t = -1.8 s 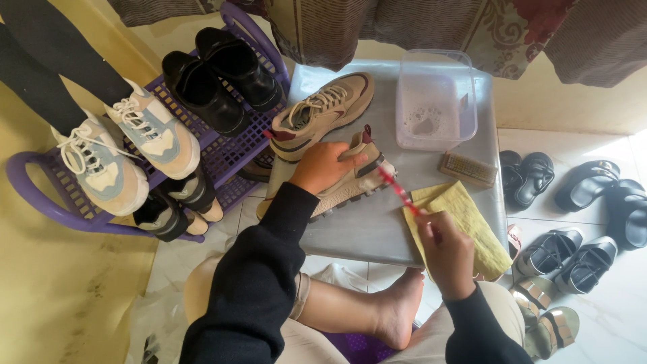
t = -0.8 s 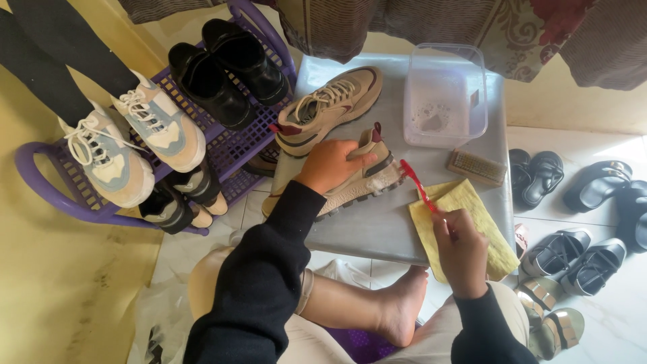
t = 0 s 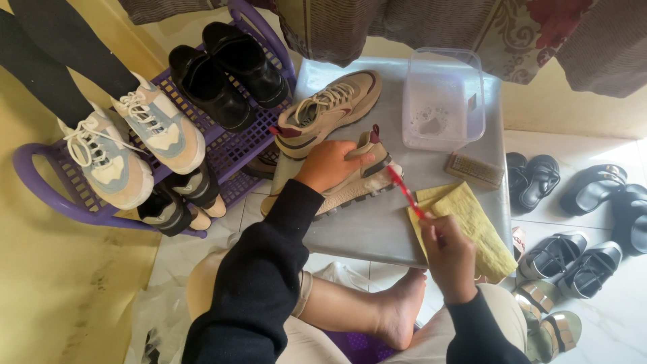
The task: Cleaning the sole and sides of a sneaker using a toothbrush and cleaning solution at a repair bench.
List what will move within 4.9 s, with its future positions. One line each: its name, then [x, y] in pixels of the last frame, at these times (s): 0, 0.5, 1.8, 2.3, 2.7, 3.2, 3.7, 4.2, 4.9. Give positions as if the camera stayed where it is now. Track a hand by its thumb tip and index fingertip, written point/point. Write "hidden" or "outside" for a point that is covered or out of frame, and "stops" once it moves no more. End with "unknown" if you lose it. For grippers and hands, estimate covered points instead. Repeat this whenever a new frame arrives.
beige sneaker with maroon trim: [335, 185] [334, 184] [335, 187] [334, 187] [334, 189] [333, 189] [333, 191] [327, 195] [322, 198]
red toothbrush: [412, 201] [404, 208] [406, 210] [431, 198] [415, 205] [413, 210] [417, 208] [416, 210] [407, 218]
left hand: [373, 154]/[342, 167] [370, 157]/[337, 165] [373, 161]/[338, 169] [371, 158]/[343, 172] [373, 163]/[342, 174] [373, 167]/[345, 175] [373, 171]/[345, 176] [356, 178]/[330, 176] [342, 182]/[324, 183]
right hand: [425, 222]/[426, 223] [419, 231]/[424, 236] [419, 234]/[421, 236] [442, 218]/[445, 221] [428, 223]/[434, 232] [425, 230]/[431, 237] [428, 227]/[432, 233] [429, 238]/[436, 242] [425, 246]/[430, 251]

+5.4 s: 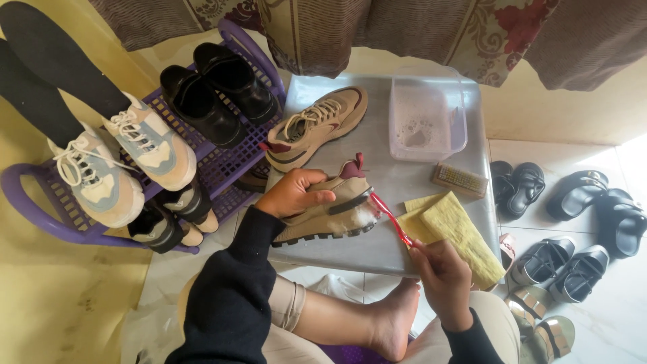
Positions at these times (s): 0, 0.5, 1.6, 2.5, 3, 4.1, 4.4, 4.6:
beige sneaker with maroon trim: [313, 212] [314, 212] [318, 209] [323, 201] stops
left hand: [334, 198]/[317, 199] [337, 196]/[312, 196] [342, 192]/[317, 192] [357, 178]/[325, 183] stops
right hand: [414, 254]/[420, 258] [417, 253]/[421, 259] [413, 257]/[417, 258] [415, 238]/[420, 246] [409, 244]/[414, 249] [411, 247]/[414, 246] [416, 242]/[417, 245] [404, 250]/[408, 250]

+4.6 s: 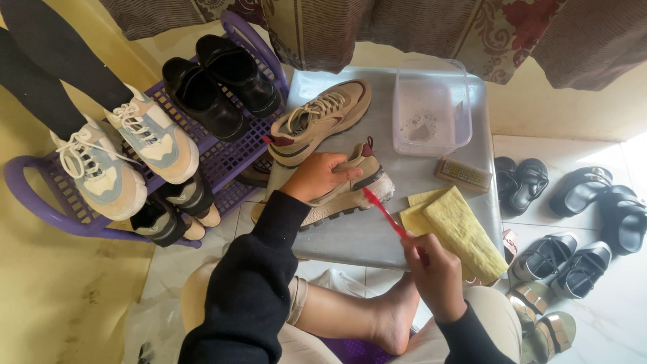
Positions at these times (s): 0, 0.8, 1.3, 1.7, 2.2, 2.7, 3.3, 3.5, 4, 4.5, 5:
beige sneaker with maroon trim: [325, 195] [325, 194] [324, 194] [326, 194] [325, 194] [327, 195] [330, 199] [331, 203] [324, 216] stops
red toothbrush: [393, 222] [398, 215] [398, 214] [399, 214] [392, 222] [470, 144] [456, 135] stops
yellow cloth: [455, 233] [455, 233] [455, 233] [455, 233] [455, 233] [455, 233] [455, 233] [455, 233] [457, 236] [434, 243] [424, 230]
left hand: [360, 173]/[330, 178] [360, 171]/[329, 177] [359, 170]/[328, 175] [362, 172]/[329, 176] [362, 171]/[330, 176] [364, 175]/[339, 182] [367, 181]/[343, 185] [374, 194]/[348, 191] [359, 221]/[328, 212] [365, 216]/[336, 212] [375, 202]/[355, 206]
right hand: [406, 245]/[411, 245] [413, 242]/[415, 241] [413, 238]/[415, 239] [418, 238]/[418, 237] [404, 245]/[406, 242] [484, 174]/[484, 159] [477, 127]/[479, 127] [474, 124]/[482, 126] [451, 223]/[469, 226] [414, 226]/[390, 189] [392, 243]/[387, 205]

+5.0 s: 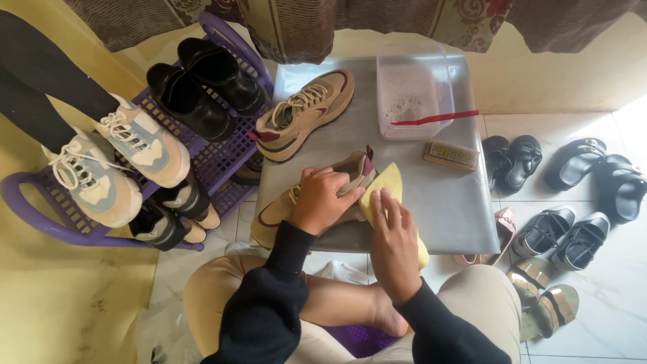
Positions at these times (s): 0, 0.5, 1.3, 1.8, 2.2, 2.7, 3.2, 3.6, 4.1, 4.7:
beige sneaker with maroon trim: [314, 203] [317, 196] [318, 188] [320, 191] [320, 190] [319, 191] [318, 190] stops
yellow cloth: [391, 207] [385, 219] [423, 214] [424, 210] [403, 186] [393, 182] [395, 187] [382, 196] [373, 217] [423, 194]
left hand: [363, 190]/[344, 195] [365, 177]/[339, 186] [360, 167]/[334, 176] [362, 174]/[335, 180] [361, 173]/[333, 180] [361, 171]/[334, 181] [361, 169]/[331, 180] [360, 168]/[332, 180] [359, 171]/[331, 180] [357, 165]/[331, 176]
right hand: [383, 229]/[374, 192] [373, 232]/[367, 201] [432, 215]/[440, 181] [420, 200]/[428, 176] [404, 186]/[385, 171] [406, 188]/[386, 172] [395, 184]/[378, 177] [382, 191]/[367, 183] [357, 214]/[340, 203] [422, 192]/[417, 168]

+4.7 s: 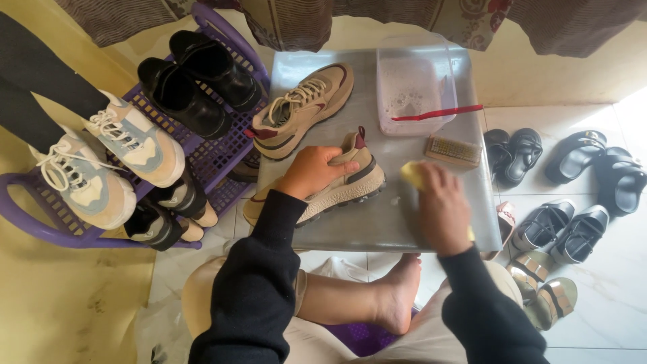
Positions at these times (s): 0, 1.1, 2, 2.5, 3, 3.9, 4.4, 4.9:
beige sneaker with maroon trim: [315, 185] [342, 208] [322, 200] [309, 184] [345, 230] [329, 192] stops
yellow cloth: [434, 199] [495, 162] [429, 235] [471, 232] [448, 221] [455, 216] [450, 220] [450, 220]
left hand: [357, 164]/[331, 175] [371, 221]/[337, 214] [362, 187]/[328, 203] [313, 190]/[303, 200] [383, 250]/[347, 238] [356, 176]/[341, 170] [352, 194]/[341, 175] [352, 193]/[340, 176]
right hand: [424, 192]/[418, 168] [473, 153]/[534, 119] [424, 223]/[450, 206] [470, 194]/[485, 181] [447, 196]/[465, 178] [450, 201]/[504, 178] [454, 113]/[474, 90] [449, 100]/[443, 98]

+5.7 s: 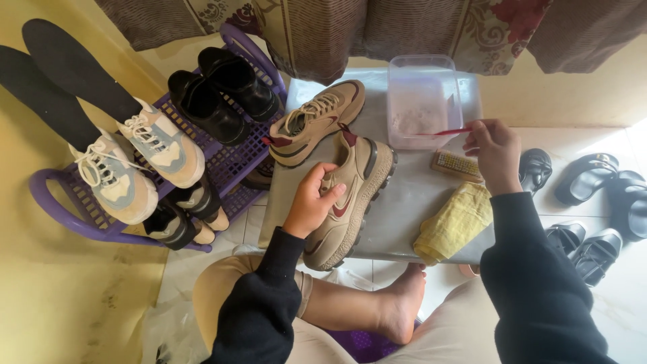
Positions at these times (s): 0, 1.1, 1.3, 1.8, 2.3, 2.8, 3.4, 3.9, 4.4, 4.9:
red toothbrush: [450, 131] [446, 140] [441, 149] [431, 176] [396, 218] [409, 188] [383, 227] [376, 235] [369, 249] [365, 254]
left hand: [346, 189]/[342, 172] [350, 192]/[341, 158] [349, 193]/[349, 157] [351, 191]/[351, 158] [346, 186]/[346, 155] [345, 186]/[347, 156] [345, 185]/[348, 156] [343, 187]/[334, 156] stops
right hand: [479, 123]/[470, 126] [484, 164]/[482, 160] [479, 173]/[477, 169] [456, 218]/[452, 186] [413, 233]/[407, 220] [428, 207]/[425, 200] [406, 241]/[400, 237] [402, 258]/[400, 252] [399, 276]/[393, 261] [392, 282]/[387, 266]

